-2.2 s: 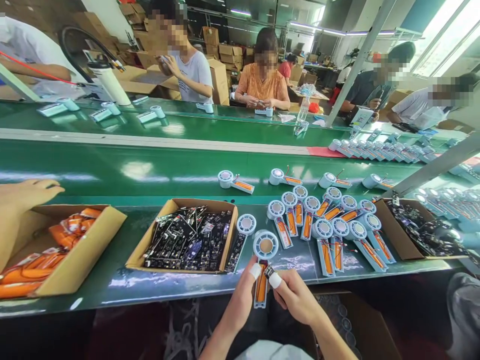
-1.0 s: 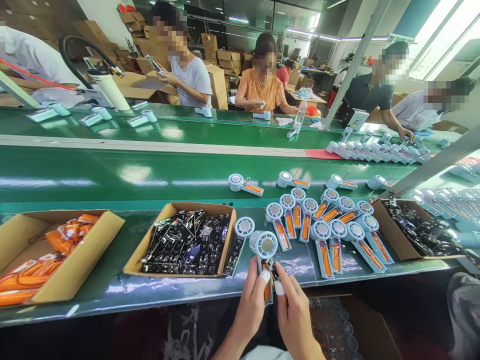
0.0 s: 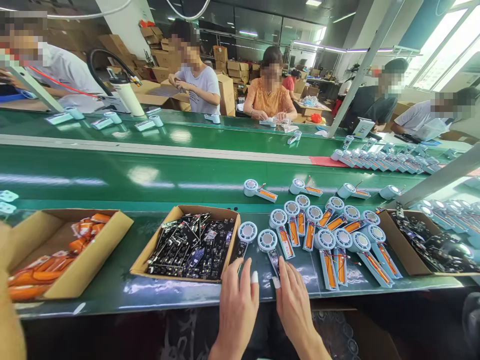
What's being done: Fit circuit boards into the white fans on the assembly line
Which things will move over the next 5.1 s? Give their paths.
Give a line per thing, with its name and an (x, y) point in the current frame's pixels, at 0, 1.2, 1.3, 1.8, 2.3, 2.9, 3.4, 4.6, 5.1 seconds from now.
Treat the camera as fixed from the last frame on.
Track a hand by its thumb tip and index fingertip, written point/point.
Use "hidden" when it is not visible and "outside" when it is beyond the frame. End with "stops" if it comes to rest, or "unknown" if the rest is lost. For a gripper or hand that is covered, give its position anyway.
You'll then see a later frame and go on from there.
white handheld fan: (270, 249) (276, 248) (276, 248) (277, 248) (276, 249) (276, 249) (276, 248) (277, 168) (288, 171)
white handheld fan: (245, 242) (251, 248) (250, 247) (252, 247) (251, 248) (252, 249) (252, 246) (269, 166) (276, 173)
white handheld fan: (303, 188) (303, 188) (303, 188) (303, 188) (303, 188) (303, 188) (303, 188) (303, 188) (316, 180)
black circuit board: (275, 265) (283, 262) (283, 260) (284, 264) (283, 265) (282, 268) (283, 264) hidden (291, 180)
left hand: (249, 274)/(250, 256) (247, 278)/(250, 262) (247, 278)/(250, 262) (249, 275)/(252, 256) (250, 275)/(252, 257) (253, 277)/(254, 256) (253, 277)/(254, 257) (254, 256)/(256, 249) (255, 252)/(257, 246)
right hand: (284, 281)/(281, 256) (286, 280)/(280, 263) (287, 280)/(279, 263) (286, 278)/(278, 257) (284, 275)/(277, 258) (283, 275)/(277, 258) (285, 278)/(279, 258) (275, 175)/(279, 170) unknown

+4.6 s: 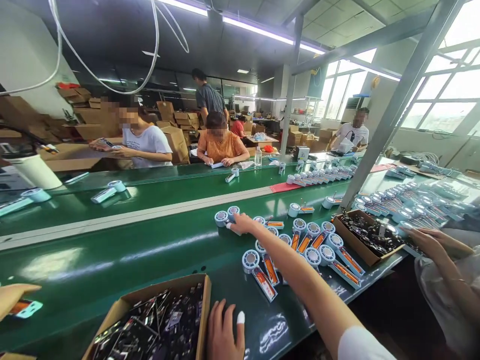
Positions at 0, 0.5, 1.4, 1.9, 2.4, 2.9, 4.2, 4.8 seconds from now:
white handheld fan: (235, 214) (271, 214) stops
white handheld fan: (223, 220) (263, 218) stops
white handheld fan: (265, 223) (265, 223) (273, 206) (240, 314) (241, 317) (240, 316) (243, 329) (240, 327)
white handheld fan: (299, 210) (293, 206) (283, 199) (253, 293) (257, 299) stops
black circuit board: hidden hidden hidden hidden hidden (173, 351) outside outside
left hand: (234, 319)/(235, 308) (235, 313)/(236, 304) (229, 322)/(234, 313) (169, 326)/(169, 320) (156, 315)/(164, 304) (155, 345)/(167, 327) (234, 341)/(239, 343) (244, 356)/(248, 348)

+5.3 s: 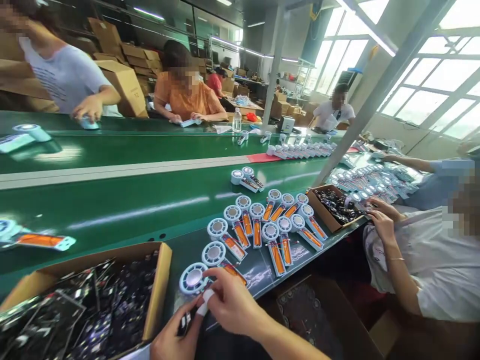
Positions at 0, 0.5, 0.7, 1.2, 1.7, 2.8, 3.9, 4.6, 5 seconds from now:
white handheld fan: (201, 285) (197, 288) (201, 286) (201, 292) (198, 294) (196, 294) stops
black circuit board: (185, 325) (171, 330) (173, 329) (177, 332) (178, 327) (187, 317) (179, 319) stops
right hand: (209, 299)/(199, 278) (201, 311)/(170, 319) (208, 304)/(184, 309) (210, 295)/(191, 302) (205, 303)/(194, 311) (199, 307)/(196, 323) (219, 308)/(190, 313) (192, 317)/(181, 327) (197, 301)/(186, 309)

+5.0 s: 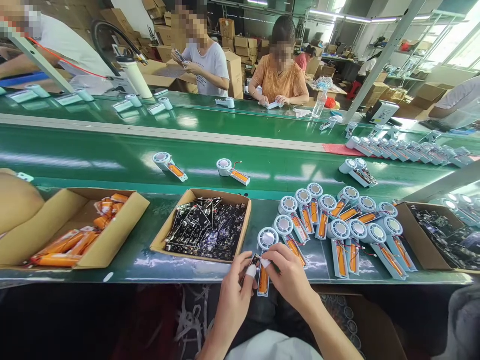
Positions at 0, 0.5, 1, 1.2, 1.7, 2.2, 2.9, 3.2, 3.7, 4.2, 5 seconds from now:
white handheld fan: (266, 254) (266, 253) (266, 254) (266, 254) (267, 255) (266, 255) (268, 254) (268, 254) (267, 253) (266, 254) (265, 264)
black circuit board: (253, 264) (249, 274) (249, 276) (247, 275) (250, 269) (252, 263) (249, 268) (248, 271) (255, 265) (250, 270) (266, 270)
left hand: (252, 267)/(254, 256) (254, 272)/(258, 260) (255, 272)/(262, 260) (256, 269)/(264, 262) (253, 267)/(259, 256) (247, 273)/(264, 257) (247, 276)/(263, 258) (247, 272)/(254, 258) (251, 274)/(260, 259) (253, 267)/(262, 260) (274, 269)/(274, 261)
right hand: (268, 258)/(260, 260) (270, 262)/(262, 267) (269, 259)/(261, 264) (270, 257)/(259, 256) (269, 259)/(264, 259) (269, 264)/(263, 263) (267, 259)/(264, 264) (270, 264)/(259, 263) (268, 259)/(259, 262) (265, 255)/(255, 257) (275, 275)/(273, 274)

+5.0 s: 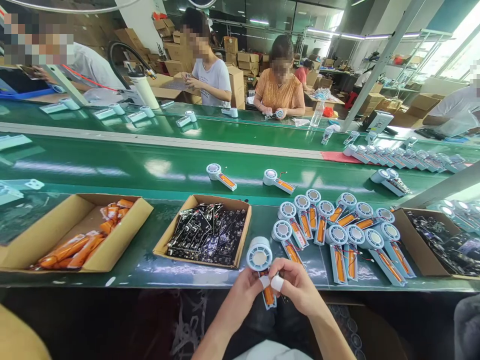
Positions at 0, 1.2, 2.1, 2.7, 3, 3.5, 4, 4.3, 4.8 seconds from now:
white handheld fan: (263, 268) (264, 263) (266, 256) (263, 250) (262, 246) (267, 247) (273, 239) stops
white handheld fan: (287, 241) (287, 241) (287, 241) (287, 241) (287, 241) (287, 241) (287, 241) (287, 242) (286, 255)
black circuit board: (264, 274) (265, 273) (269, 276) (265, 271) (265, 265) (268, 261) (257, 251) stops
black circuit board: hidden hidden hidden hidden hidden hidden (233, 245) (280, 274) (284, 283)
left hand: (272, 273)/(273, 265) (258, 272)/(266, 261) (266, 267)/(257, 253) (259, 254)/(262, 250) (260, 252)/(261, 249) (207, 227)/(203, 218) (220, 249)/(223, 243) (278, 277)/(271, 265) (293, 286)/(283, 285)
right hand: (272, 277)/(271, 278) (266, 274)/(278, 296) (275, 297)/(267, 261) (267, 290)/(267, 257) (270, 281)/(266, 257) (272, 278)/(270, 259) (307, 258)/(299, 254) (293, 256)/(284, 244) (287, 257)/(281, 252)

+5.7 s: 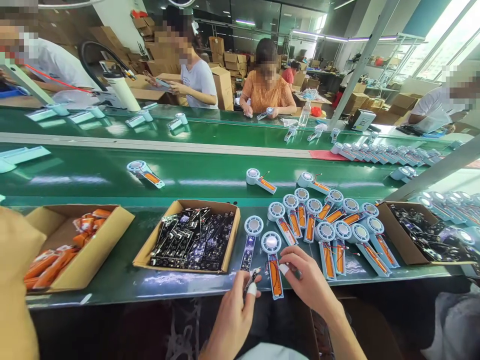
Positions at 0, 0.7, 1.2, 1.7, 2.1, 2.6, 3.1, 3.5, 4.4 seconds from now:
black circuit board: (251, 280) (255, 276) (255, 275) (262, 269) (264, 270) (258, 267) (257, 269) (255, 273) (256, 275)
left hand: (253, 286)/(253, 283) (266, 274)/(266, 270) (265, 271)/(267, 268) (259, 274)/(267, 278) (256, 278)/(267, 282) (255, 275)/(264, 269) (252, 275)/(258, 267) (261, 271)/(267, 271) (253, 278)/(263, 264)
right hand: (285, 265)/(277, 266) (273, 266)/(261, 269) (275, 266)/(265, 267) (274, 267)/(267, 271) (274, 265)/(264, 264) (274, 268)/(270, 263) (269, 266)/(262, 267) (270, 269)/(259, 266) (272, 265)/(265, 269)

